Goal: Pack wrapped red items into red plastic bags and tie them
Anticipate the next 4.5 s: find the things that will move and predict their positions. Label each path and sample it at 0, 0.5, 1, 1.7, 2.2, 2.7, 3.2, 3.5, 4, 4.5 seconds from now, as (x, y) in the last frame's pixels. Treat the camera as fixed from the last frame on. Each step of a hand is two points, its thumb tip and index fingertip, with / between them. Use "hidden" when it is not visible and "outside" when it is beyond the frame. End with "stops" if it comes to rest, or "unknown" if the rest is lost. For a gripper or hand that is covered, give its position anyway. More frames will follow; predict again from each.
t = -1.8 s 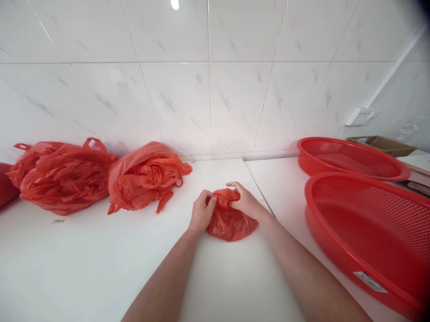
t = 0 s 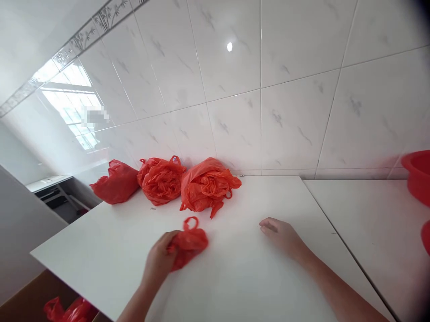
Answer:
filled red plastic bag: (188, 245) (139, 234) stops
red plastic bag for candies: hidden hidden hidden (233, 186) (269, 206) (275, 207) (263, 199) (279, 204) (285, 217) (280, 216)
left hand: (171, 248)/(180, 235) (195, 207)/(195, 191) (214, 197)/(217, 198) (214, 196)/(214, 193) (224, 192)/(223, 181) (264, 200)/(264, 199) (244, 195)/(243, 192) (250, 205)/(241, 192) (262, 215)/(260, 216) (241, 199)/(243, 196)
right hand: (264, 229)/(262, 229) (263, 229)/(259, 229) (245, 204)/(255, 192) (248, 190)/(247, 193) (309, 196)/(302, 202) (324, 205)/(332, 206) (306, 217)/(304, 211) (329, 210)/(324, 210) (333, 211)/(334, 213) (330, 213)/(322, 217)

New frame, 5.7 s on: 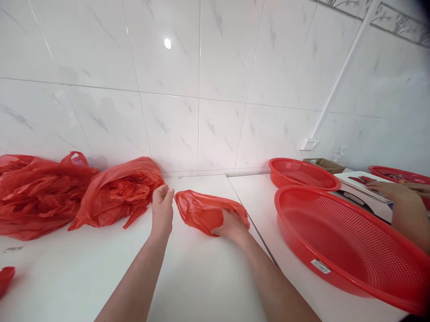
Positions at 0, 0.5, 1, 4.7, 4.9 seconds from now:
red plastic bag for candies: (210, 212) (214, 211) (212, 236) (204, 214) (205, 214)
red perforated plastic basket: (353, 243) (353, 243) (353, 243) (362, 226) (349, 209)
left hand: (172, 191)/(169, 187) (203, 225)/(204, 219) (208, 226)/(212, 223) (174, 219)/(174, 208) (174, 219)/(175, 208)
right hand: (215, 226)/(219, 209) (225, 214)/(223, 208) (220, 239)/(217, 215) (349, 229)/(334, 214) (312, 228)/(306, 211)

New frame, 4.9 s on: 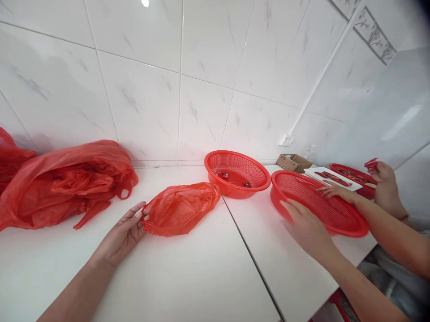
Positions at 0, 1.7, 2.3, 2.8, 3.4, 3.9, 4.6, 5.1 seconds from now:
red plastic bag for candies: (181, 208) (170, 220) (173, 220) (184, 221) (179, 218) (182, 216) (180, 216) (179, 216)
red perforated plastic basket: (317, 202) (292, 179) stops
handful of red wrapped candies: (221, 174) (221, 174) (249, 216) (257, 210) (181, 218) stops
red wrapped candy: (247, 184) (247, 184) (247, 184) (247, 184) (247, 184) (244, 194) (238, 210) hidden
left hand: (143, 216)/(145, 203) (133, 211)/(140, 207) (136, 211)/(143, 207) (148, 219)/(148, 207) (149, 222)/(149, 206) (148, 222)/(148, 205) (146, 222)/(146, 205) (140, 213)/(132, 201)
right hand: (285, 219)/(281, 203) (283, 260)/(276, 257) (260, 228)/(247, 212) (263, 210)/(259, 212) (201, 212)/(192, 204) unknown

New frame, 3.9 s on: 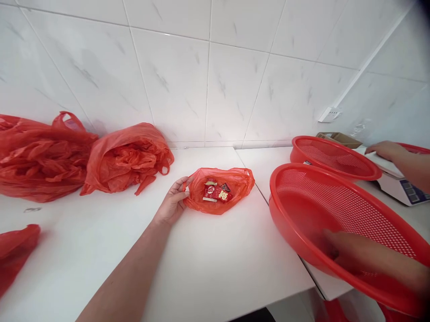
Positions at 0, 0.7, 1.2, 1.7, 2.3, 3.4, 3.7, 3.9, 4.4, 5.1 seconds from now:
red plastic bag for candies: (218, 190) (217, 190) (215, 190) (218, 186) (218, 171) (229, 185) (220, 178) (213, 178) (218, 178) (226, 184)
red wrapped candy: (307, 223) (271, 187) hidden hidden hidden hidden hidden hidden hidden hidden
left hand: (190, 192)/(188, 179) (189, 192)/(186, 179) (183, 184)/(174, 175) (197, 181)/(190, 170) (180, 132)/(183, 117) (215, 183)/(211, 180) (196, 174)/(199, 173) (188, 172)/(195, 169) (184, 169)/(191, 167) (196, 165)/(205, 163)

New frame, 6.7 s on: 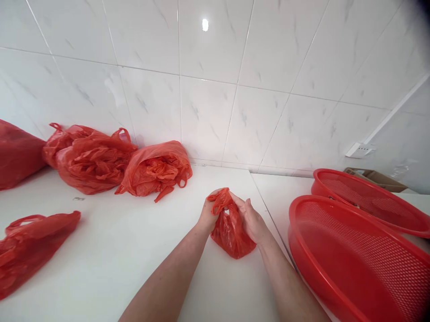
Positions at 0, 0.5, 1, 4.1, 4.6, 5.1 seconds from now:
red plastic bag for candies: (231, 228) (236, 229) (238, 229) outside hidden hidden
left hand: (230, 198)/(229, 192) (238, 203)/(234, 197) (227, 202)/(223, 204) outside unknown
right hand: (247, 197)/(227, 195) (236, 206)/(236, 201) (253, 199)/(248, 191) unknown

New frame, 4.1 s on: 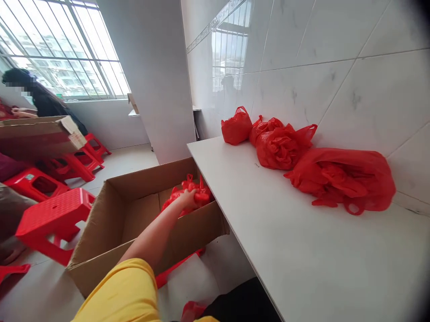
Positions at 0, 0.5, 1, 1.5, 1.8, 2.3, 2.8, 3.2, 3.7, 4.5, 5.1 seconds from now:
empty red plastic bag: hidden hidden hidden hidden (391, 221) outside outside hidden hidden outside outside
crumpled red plastic bag: hidden hidden hidden hidden hidden outside outside outside outside (389, 178) (391, 209)

